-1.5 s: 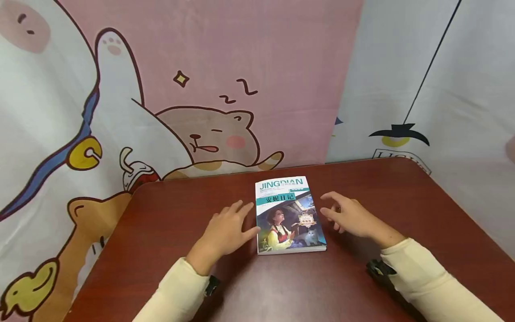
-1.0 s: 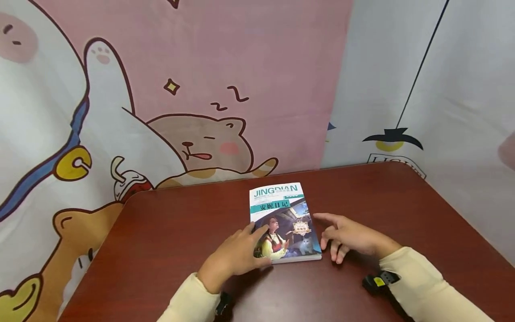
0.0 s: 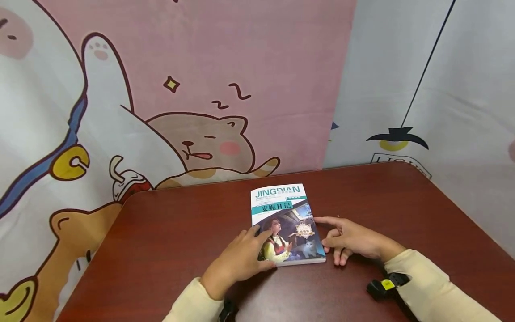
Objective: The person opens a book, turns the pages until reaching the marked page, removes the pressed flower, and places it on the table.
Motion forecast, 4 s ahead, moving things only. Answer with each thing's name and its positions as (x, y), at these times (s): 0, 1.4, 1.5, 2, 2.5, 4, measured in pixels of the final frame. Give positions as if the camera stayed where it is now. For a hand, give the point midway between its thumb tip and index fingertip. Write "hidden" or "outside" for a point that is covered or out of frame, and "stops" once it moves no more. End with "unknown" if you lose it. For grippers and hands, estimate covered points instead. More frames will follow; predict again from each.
left hand: (280, 248) (280, 244) (279, 243) (283, 245) (284, 245) (272, 238)

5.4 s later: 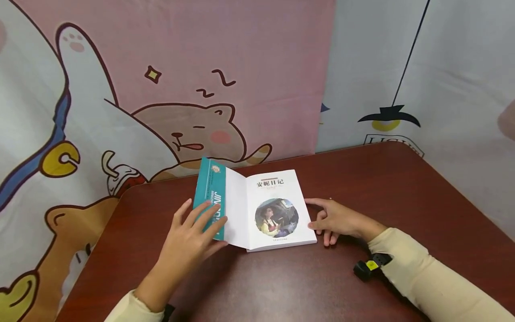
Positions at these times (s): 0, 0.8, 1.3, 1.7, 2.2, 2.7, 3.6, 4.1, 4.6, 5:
left hand: (232, 232) (226, 237) (226, 241) (228, 241) (234, 239) (265, 230) (285, 236) stops

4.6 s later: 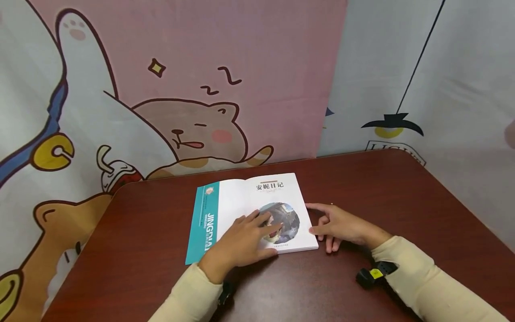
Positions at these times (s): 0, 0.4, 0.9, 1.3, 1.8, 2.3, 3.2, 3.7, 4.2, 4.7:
left hand: (286, 239) (286, 239) (285, 239) (283, 236) (285, 222) (281, 217) (274, 226) (273, 224) (268, 221) (263, 218)

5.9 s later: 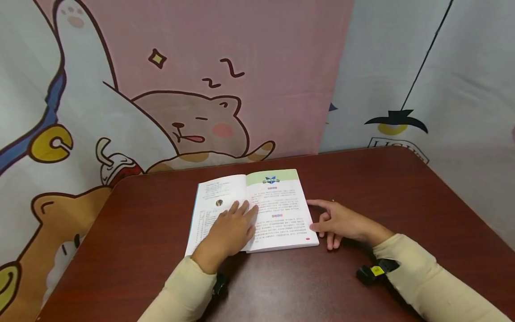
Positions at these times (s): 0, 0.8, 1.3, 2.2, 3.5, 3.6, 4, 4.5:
left hand: (261, 217) (280, 229) (280, 234) stops

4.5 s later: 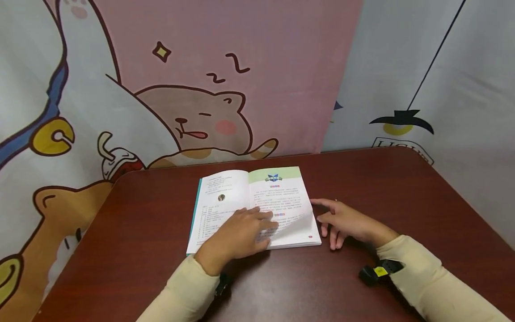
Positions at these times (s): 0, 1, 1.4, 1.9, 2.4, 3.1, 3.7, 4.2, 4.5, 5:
left hand: (279, 233) (285, 213) (284, 212) (281, 220) (280, 223) (278, 219) (275, 218) (274, 217) (271, 215) (268, 213)

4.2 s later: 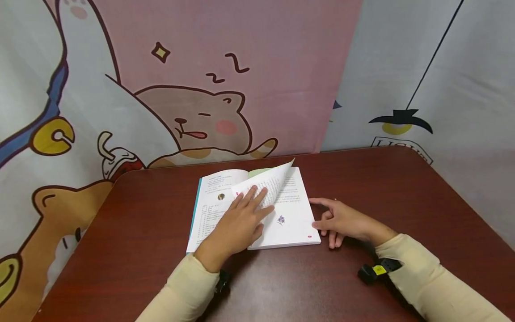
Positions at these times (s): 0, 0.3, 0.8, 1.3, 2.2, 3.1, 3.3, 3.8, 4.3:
left hand: (273, 216) (271, 214) (268, 212) (264, 211) (262, 215) (278, 226) stops

